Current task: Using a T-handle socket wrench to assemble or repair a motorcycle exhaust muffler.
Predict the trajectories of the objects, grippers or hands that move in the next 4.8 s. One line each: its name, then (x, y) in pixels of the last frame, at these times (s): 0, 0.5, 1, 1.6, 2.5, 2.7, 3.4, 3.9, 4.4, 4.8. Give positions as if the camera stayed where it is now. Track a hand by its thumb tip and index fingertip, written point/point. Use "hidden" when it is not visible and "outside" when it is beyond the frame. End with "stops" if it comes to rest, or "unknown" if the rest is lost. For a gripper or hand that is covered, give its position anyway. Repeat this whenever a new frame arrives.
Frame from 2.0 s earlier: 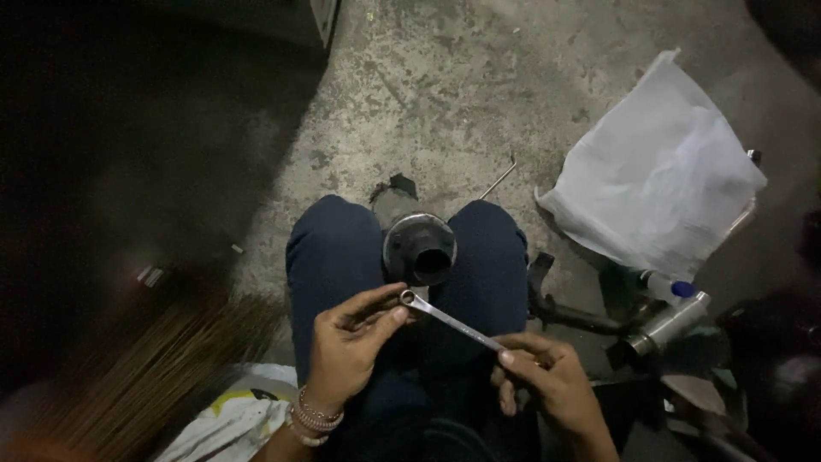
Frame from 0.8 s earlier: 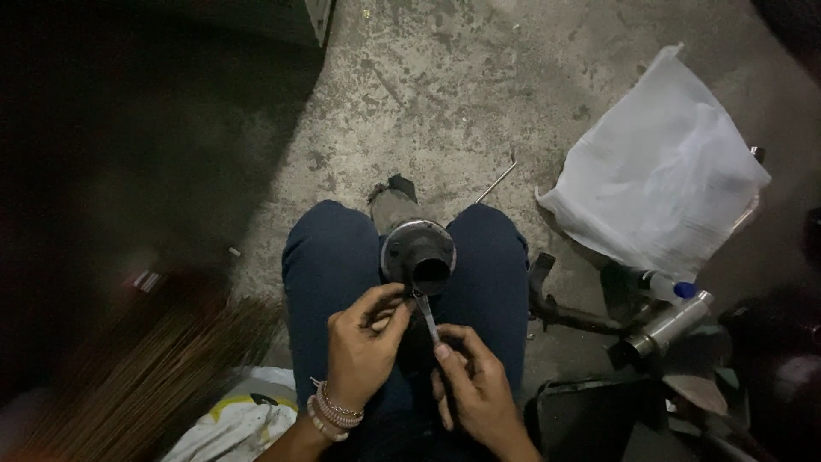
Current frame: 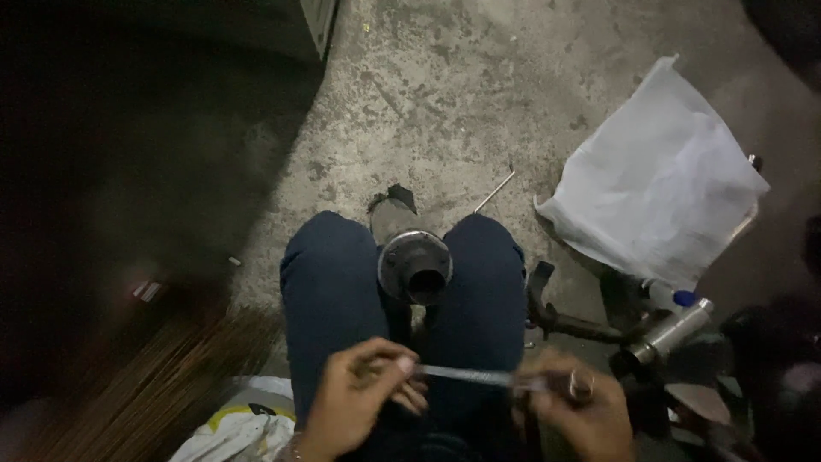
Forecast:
silver double-ended ring wrench: (488, 377) (433, 352) (442, 371) (430, 367) (456, 351) (459, 349) (489, 342) (449, 366) (408, 372) (417, 363)
left hand: (407, 362)/(417, 363) (380, 300)/(377, 270) (404, 308)/(404, 291) (402, 308)/(404, 287) (388, 302)/(408, 228) (394, 305)/(410, 229) (390, 307)/(426, 236) (410, 314)/(432, 242) (392, 308)/(429, 239) (391, 309)/(415, 224)
right hand: (532, 398)/(523, 382) (437, 333)/(428, 326) (425, 330)/(430, 331) (420, 324)/(429, 332) (436, 328)/(429, 328) (438, 330)/(433, 334) (448, 332)/(444, 320) (439, 342)/(429, 339) (415, 343)/(408, 337) (419, 337)/(400, 328)

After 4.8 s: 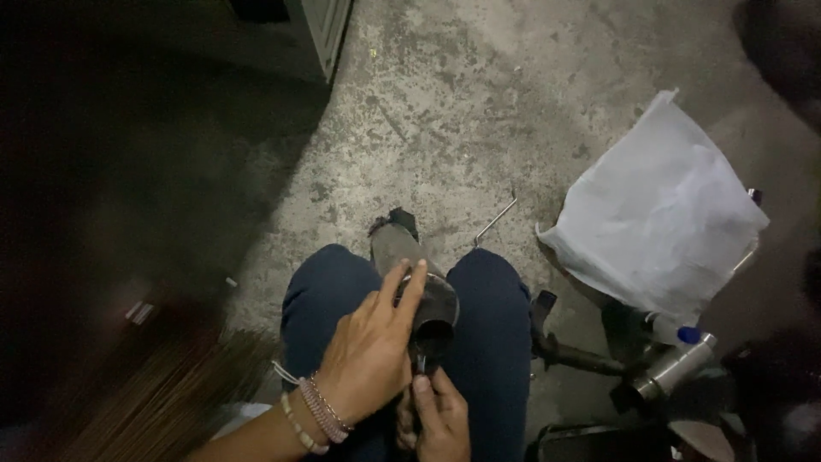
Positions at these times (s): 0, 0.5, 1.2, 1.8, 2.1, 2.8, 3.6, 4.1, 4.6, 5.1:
black motorcycle exhaust muffler: (421, 293) (414, 287) (420, 293) (399, 220) (427, 170) (505, 160) (386, 134) (380, 127) (391, 168) (388, 207)
silver double-ended ring wrench: (418, 404) (432, 397) (461, 336) (478, 257) (491, 208) (542, 198) (461, 217) (454, 212) (473, 232) (493, 261)
left hand: (394, 347)/(420, 260) (390, 349)/(424, 262) (447, 295)/(472, 265) (413, 248)/(401, 165) (454, 202)/(388, 99) (510, 206)/(485, 118) (430, 151)/(360, 97) (428, 142)/(352, 96) (434, 187)/(360, 122) (420, 234)/(370, 157)
right hand: (421, 376)/(402, 366) (432, 380)/(434, 408) (455, 329)/(459, 313) (459, 227)/(456, 221) (477, 181)/(483, 171) (556, 156)/(551, 162) (444, 176)/(439, 167) (442, 170)/(441, 153) (447, 196)/(443, 201) (443, 216)/(439, 209)

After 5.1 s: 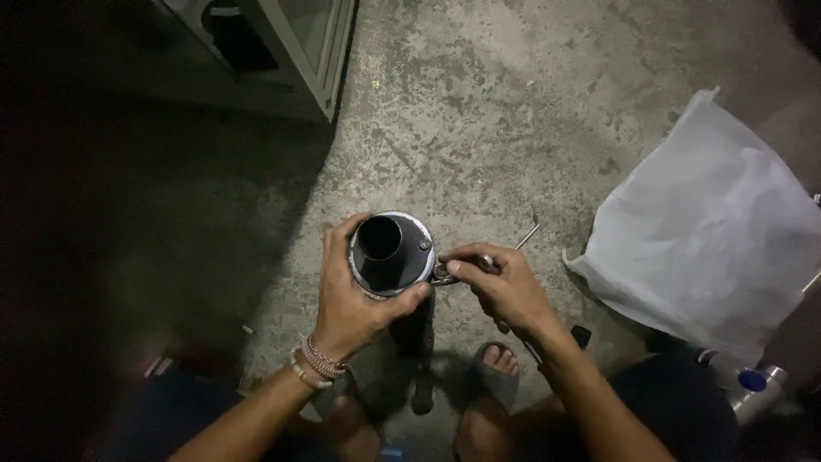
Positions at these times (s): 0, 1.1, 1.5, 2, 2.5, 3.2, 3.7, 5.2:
black motorcycle exhaust muffler: (394, 262) (451, 250) (431, 225) (435, 229) (436, 217) (442, 213) (430, 206) (427, 208)
silver double-ended ring wrench: (513, 314) (555, 248) (546, 261) (551, 219) (532, 265) (546, 275) (551, 225) (537, 211)
left hand: (428, 294)/(370, 213) (470, 296)/(439, 194) (466, 262)/(412, 184) (471, 268)/(424, 187) (464, 256)/(413, 182) (470, 252)/(420, 178) (463, 239)/(410, 174) (466, 245)/(411, 172)
right hand: (454, 266)/(449, 257) (523, 236)/(537, 191) (477, 256)/(474, 246) (470, 245)/(465, 236) (454, 249)/(482, 238) (496, 249)/(484, 218) (493, 220)/(494, 186) (475, 220)/(465, 211)

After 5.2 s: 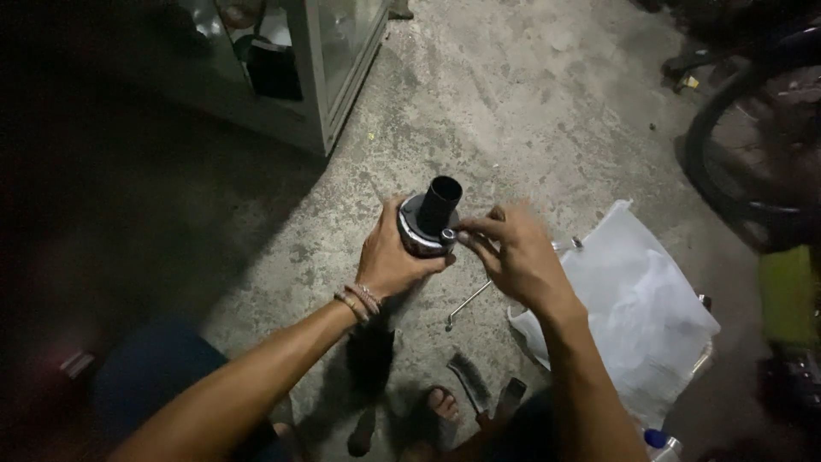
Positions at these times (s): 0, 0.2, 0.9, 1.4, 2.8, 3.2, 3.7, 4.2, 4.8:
black motorcycle exhaust muffler: (425, 228) (424, 239) (431, 255) (427, 248) stops
silver double-ended ring wrench: (516, 240) (502, 294) (522, 254) (525, 276) (525, 290) (517, 235) (522, 288) (524, 228) (526, 296)
left hand: (455, 262)/(414, 198) (452, 268)/(398, 193) (447, 294)/(428, 219) (450, 279)/(422, 200) (457, 274)/(416, 208) stops
right hand: (466, 241)/(458, 233) (450, 261)/(452, 255) (472, 271)/(462, 264) (466, 270)/(464, 262) (472, 261)/(475, 251) (476, 257)/(462, 241) (469, 263)/(465, 255) (478, 254)/(463, 247) (467, 263)/(471, 257)

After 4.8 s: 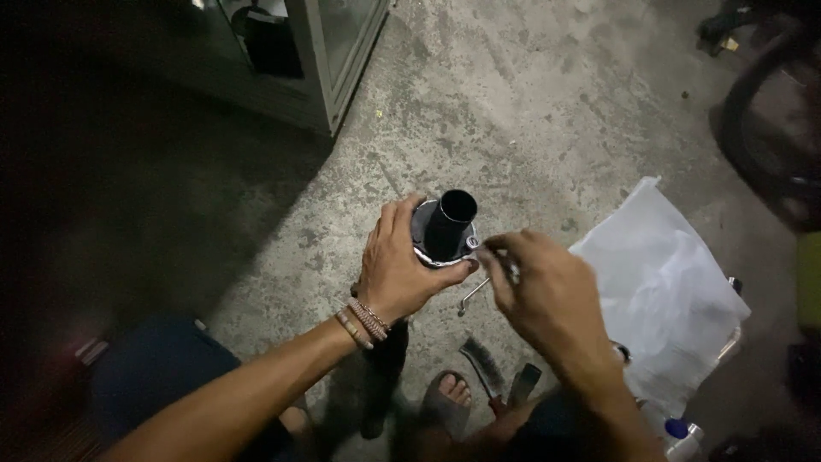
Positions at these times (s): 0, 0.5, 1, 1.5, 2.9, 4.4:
silver double-ended ring wrench: (545, 295) (539, 227) (540, 233) (568, 260) (542, 224) (556, 252)
right hand: (481, 259)/(485, 252) (484, 248)/(475, 240) (486, 252)/(481, 241) (511, 256)/(499, 245) (502, 261)/(489, 243) (515, 257)/(497, 235)

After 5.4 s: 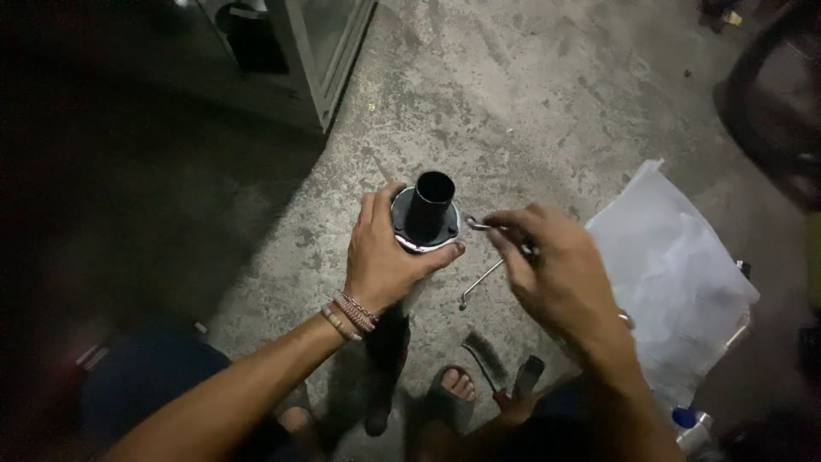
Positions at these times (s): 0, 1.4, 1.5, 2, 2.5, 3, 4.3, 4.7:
black motorcycle exhaust muffler: (425, 221) (427, 226) (427, 225) (432, 229) (429, 225) (433, 230) stops
silver double-ended ring wrench: (545, 267) (547, 253) (541, 241) (533, 219) (554, 243) (528, 216) (533, 224) (541, 239)
left hand: (458, 251)/(405, 184) (459, 257)/(410, 186) (459, 258)/(410, 187) (467, 265)/(416, 189) (464, 259)/(411, 187) (467, 265)/(417, 190) stops
right hand: (487, 242)/(485, 223) (493, 242)/(483, 230) (491, 244)/(476, 234) (480, 238)/(472, 236) (500, 246)/(488, 228) (482, 239)/(470, 235) (491, 260)/(472, 246) (488, 255)/(466, 236)

